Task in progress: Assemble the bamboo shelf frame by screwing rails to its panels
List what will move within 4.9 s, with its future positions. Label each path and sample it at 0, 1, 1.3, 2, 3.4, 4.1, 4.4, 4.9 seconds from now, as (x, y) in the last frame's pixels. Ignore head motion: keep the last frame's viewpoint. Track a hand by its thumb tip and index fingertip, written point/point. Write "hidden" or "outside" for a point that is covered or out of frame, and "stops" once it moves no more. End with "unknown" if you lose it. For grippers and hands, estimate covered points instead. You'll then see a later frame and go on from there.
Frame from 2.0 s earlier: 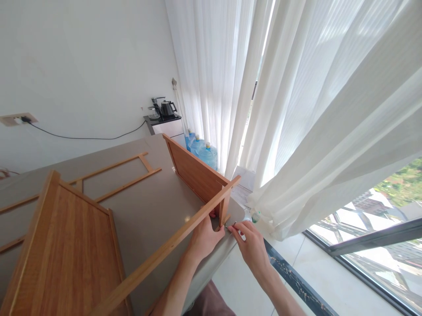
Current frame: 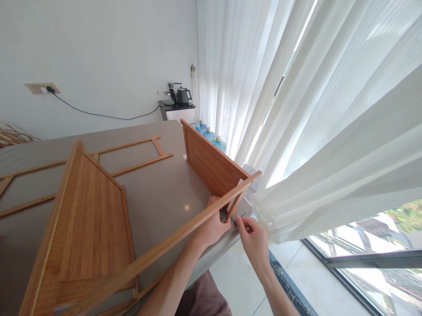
right hand: (238, 217)/(238, 226) (240, 224)/(236, 224) (240, 226)/(235, 223) (238, 219)/(237, 225) (238, 228)/(234, 224) (238, 227)/(234, 224) (238, 229)/(234, 223) (237, 218)/(239, 228)

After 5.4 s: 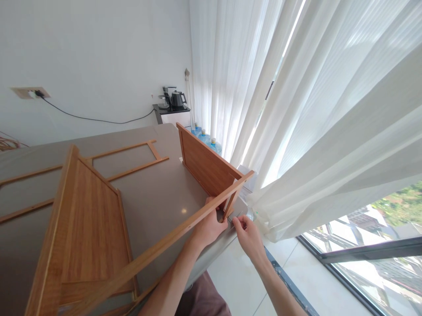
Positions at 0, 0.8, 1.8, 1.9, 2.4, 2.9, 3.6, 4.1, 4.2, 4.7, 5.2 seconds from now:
right hand: (234, 216)/(236, 227) (235, 225)/(233, 228) (234, 226)/(229, 224) (234, 227)/(229, 224) (233, 229)/(227, 221) (235, 228)/(229, 220) (235, 230)/(229, 221) (235, 223)/(232, 222) (234, 220)/(234, 219) (235, 218)/(236, 222) (234, 214)/(235, 220)

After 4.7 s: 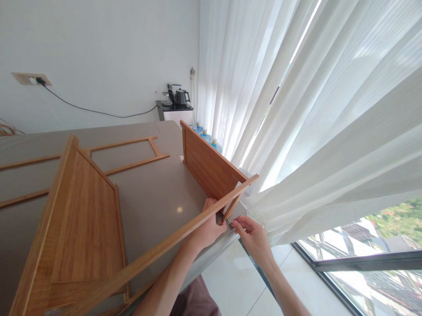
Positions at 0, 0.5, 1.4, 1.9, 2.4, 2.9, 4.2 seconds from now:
right hand: (234, 221)/(234, 225) (233, 217)/(234, 224) (237, 227)/(233, 229) (236, 230)/(228, 229) (236, 227)/(229, 228) (234, 230)/(226, 230) (236, 223)/(233, 227)

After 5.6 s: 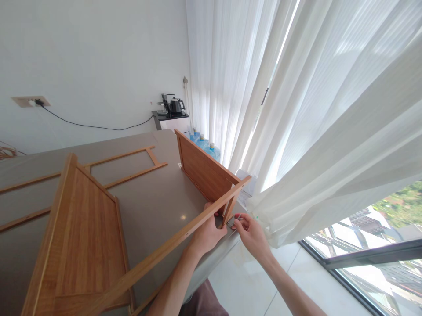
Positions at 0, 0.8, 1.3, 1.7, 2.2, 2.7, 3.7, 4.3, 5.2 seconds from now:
right hand: (236, 218)/(235, 217) (237, 228)/(233, 230) (237, 232)/(230, 230) (238, 235)/(228, 229) (239, 235)/(228, 230) (238, 230)/(231, 228) (235, 219)/(233, 222) (236, 220)/(236, 225) (237, 227)/(233, 228)

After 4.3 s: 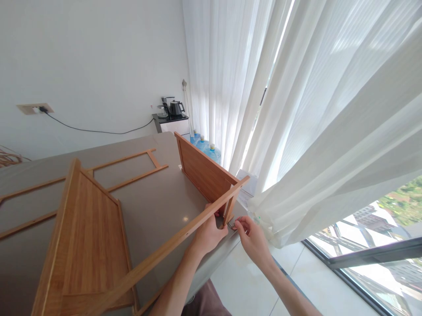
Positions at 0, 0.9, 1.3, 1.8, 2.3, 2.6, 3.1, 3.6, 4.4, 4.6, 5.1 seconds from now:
right hand: (236, 221)/(237, 226) (237, 228)/(234, 229) (237, 228)/(233, 229) (237, 228)/(234, 230) (238, 237)/(229, 231) (240, 237)/(229, 231) (240, 235)/(229, 231) (239, 236)/(227, 231) (238, 228)/(232, 229) stops

